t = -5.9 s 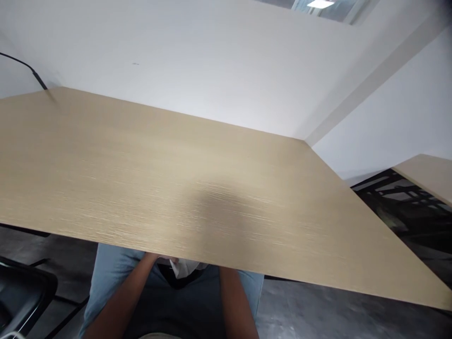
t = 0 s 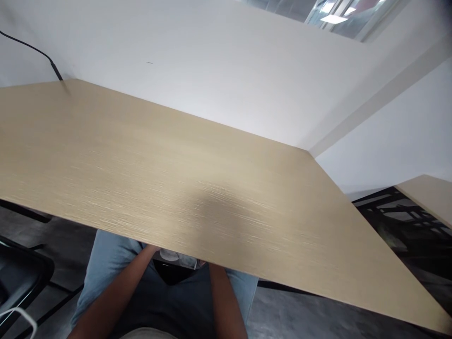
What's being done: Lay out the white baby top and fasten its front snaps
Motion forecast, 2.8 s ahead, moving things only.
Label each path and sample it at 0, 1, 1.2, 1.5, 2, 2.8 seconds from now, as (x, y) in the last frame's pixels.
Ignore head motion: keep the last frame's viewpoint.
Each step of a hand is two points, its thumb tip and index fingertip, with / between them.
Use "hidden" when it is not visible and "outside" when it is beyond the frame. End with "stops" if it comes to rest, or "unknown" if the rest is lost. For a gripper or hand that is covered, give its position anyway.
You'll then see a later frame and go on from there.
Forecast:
white patterned baby top: hidden hidden hidden (173, 273) (169, 319) (161, 319)

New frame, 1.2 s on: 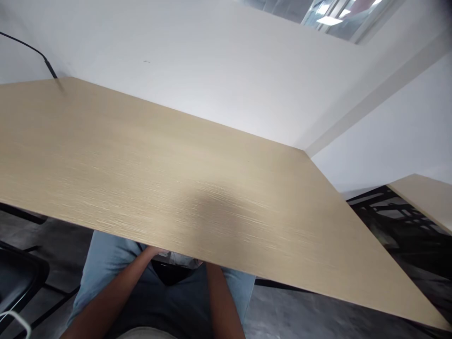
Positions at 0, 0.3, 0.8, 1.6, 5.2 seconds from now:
white patterned baby top: hidden (172, 274) (167, 319) (160, 320) outside

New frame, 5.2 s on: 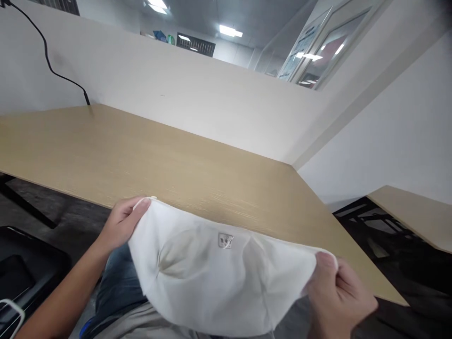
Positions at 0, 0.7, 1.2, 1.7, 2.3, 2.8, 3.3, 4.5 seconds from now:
white patterned baby top: (220, 278) (204, 257) (207, 255) (214, 225) (209, 192) (207, 188) (219, 189) (210, 189)
right hand: (331, 259)/(325, 270) (368, 262)/(347, 266) (396, 266)/(380, 258) (322, 218)/(315, 218) (251, 183)/(251, 190) (252, 183)/(251, 187) (255, 178)/(254, 183) (232, 198)/(239, 199)

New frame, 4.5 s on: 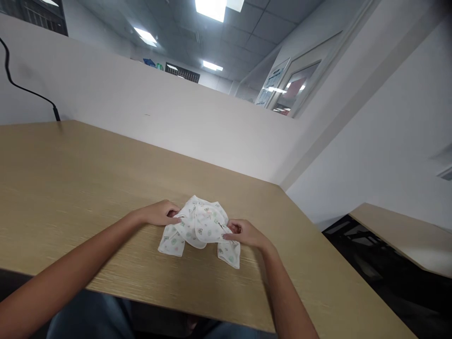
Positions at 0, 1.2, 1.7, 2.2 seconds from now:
white patterned baby top: (201, 224) (204, 215) stops
left hand: (181, 222)/(170, 220) (164, 195)/(168, 179) (167, 200)/(167, 195) (168, 199)/(167, 196)
right hand: (227, 235)/(235, 234) (244, 222)/(249, 228) (246, 223)/(247, 223) (255, 223)/(253, 217)

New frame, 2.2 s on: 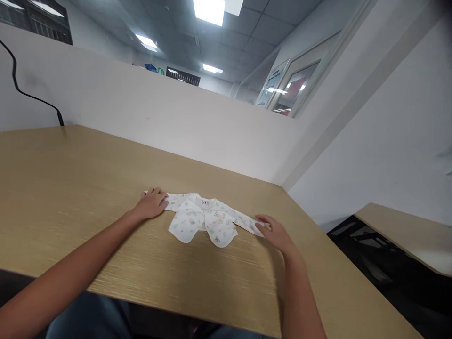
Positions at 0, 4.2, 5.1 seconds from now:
right hand: (256, 225)/(254, 219) (243, 216)/(241, 212) (205, 241)/(211, 252)

